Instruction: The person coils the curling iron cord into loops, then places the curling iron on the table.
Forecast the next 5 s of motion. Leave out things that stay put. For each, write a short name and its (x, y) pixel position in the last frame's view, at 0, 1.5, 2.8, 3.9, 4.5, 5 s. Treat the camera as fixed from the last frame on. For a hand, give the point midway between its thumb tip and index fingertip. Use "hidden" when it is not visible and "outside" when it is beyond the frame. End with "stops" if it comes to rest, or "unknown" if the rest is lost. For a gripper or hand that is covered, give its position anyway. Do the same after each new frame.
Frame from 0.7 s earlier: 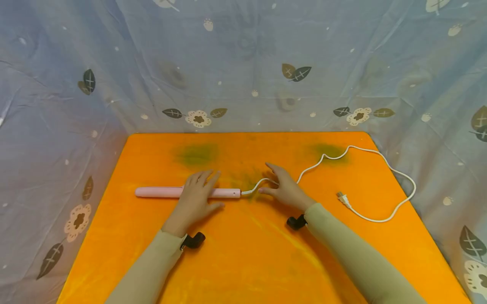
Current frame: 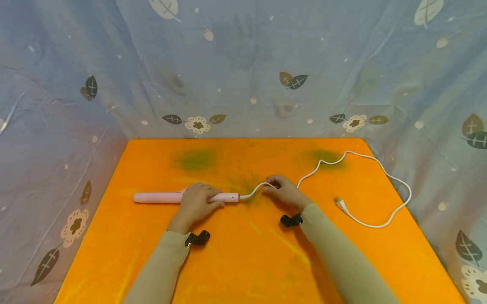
pink curling iron: (187, 198) (188, 198) (202, 194) (204, 202) stops
white power cord with plug: (356, 155) (357, 154) (347, 161) (342, 169) stops
left hand: (224, 200) (224, 199) (236, 188) (239, 201) stops
right hand: (266, 188) (269, 182) (251, 201) (256, 190) (256, 183) (261, 182)

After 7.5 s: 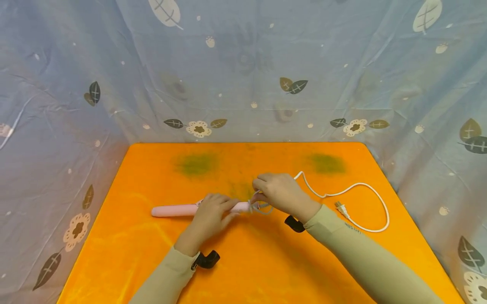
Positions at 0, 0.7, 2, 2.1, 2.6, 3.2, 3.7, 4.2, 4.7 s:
pink curling iron: (205, 209) (209, 211) (203, 199) (203, 199) (200, 202) (203, 206) stops
white power cord with plug: (321, 196) (326, 195) (319, 211) (320, 211) (318, 208) (317, 199) (325, 193) (327, 193) (326, 197)
left hand: (240, 209) (243, 213) (233, 191) (234, 190) (234, 195) (238, 201) stops
right hand: (257, 199) (259, 186) (250, 210) (251, 209) (253, 207) (252, 196) (252, 188) stops

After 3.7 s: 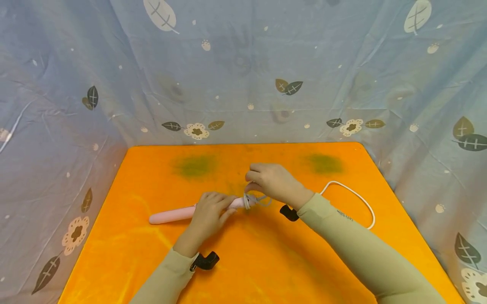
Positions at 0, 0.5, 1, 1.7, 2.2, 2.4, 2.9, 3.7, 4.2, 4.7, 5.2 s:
white power cord with plug: (321, 193) (323, 192) (322, 196) (300, 211) (302, 214) (305, 214) (310, 196) (255, 207) (252, 199) (251, 192) (250, 192)
left hand: (237, 206) (237, 208) (235, 205) (234, 194) (235, 192) (236, 194) (241, 206) (241, 213) (236, 205) (235, 198) (235, 198)
right hand: (249, 188) (250, 184) (251, 185) (248, 205) (259, 216) (260, 214) (256, 201) (256, 187) (250, 195) (249, 211) (251, 213)

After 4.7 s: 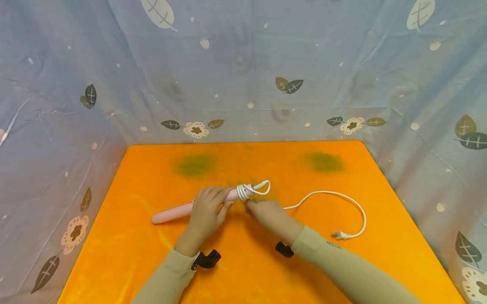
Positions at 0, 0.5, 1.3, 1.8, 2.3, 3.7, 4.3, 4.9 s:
pink curling iron: (203, 205) (202, 205) (200, 209) (205, 216) (204, 214) (209, 208) (205, 203) (205, 204)
white power cord with plug: (251, 192) (250, 192) (245, 198) (256, 212) (253, 208) (251, 199) (247, 189) (248, 190)
left hand: (235, 197) (235, 197) (232, 201) (239, 214) (237, 211) (239, 203) (235, 196) (235, 194)
right hand: (248, 210) (251, 213) (254, 203) (255, 188) (256, 194) (262, 188) (251, 197) (252, 216)

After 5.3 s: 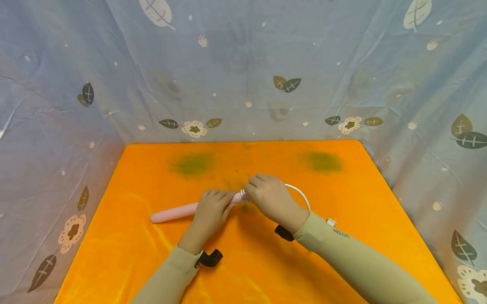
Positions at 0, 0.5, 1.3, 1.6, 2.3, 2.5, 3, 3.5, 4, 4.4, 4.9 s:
pink curling iron: (203, 207) (204, 205) (205, 211) (205, 209) (205, 201) (205, 201) (201, 197) (203, 201) (206, 205) stops
white power cord with plug: (244, 194) (246, 194) (248, 205) (247, 205) (243, 194) (244, 192) (240, 184) (242, 190) (247, 199) (246, 202) (247, 198)
left hand: (237, 199) (236, 198) (234, 208) (233, 208) (231, 197) (231, 195) (229, 188) (232, 194) (235, 201) stops
right hand: (248, 198) (253, 193) (248, 187) (248, 186) (245, 200) (245, 200) (244, 218) (245, 200) (244, 190) (244, 187) (248, 180)

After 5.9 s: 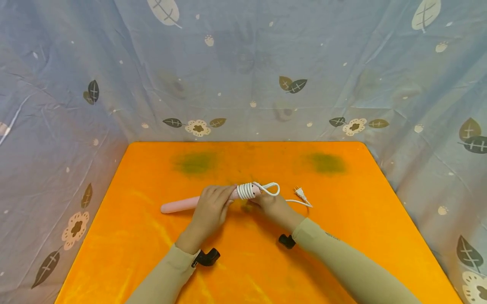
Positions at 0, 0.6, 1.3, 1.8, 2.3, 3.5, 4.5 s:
pink curling iron: (211, 199) (205, 198) (209, 208) (213, 214) (215, 215) (213, 208) (216, 209)
white power cord with plug: hidden (244, 187) (248, 204) (254, 213) (257, 215) (250, 203) (254, 205)
left hand: (236, 194) (232, 190) (239, 206) (243, 214) (245, 217) (238, 207) (242, 209)

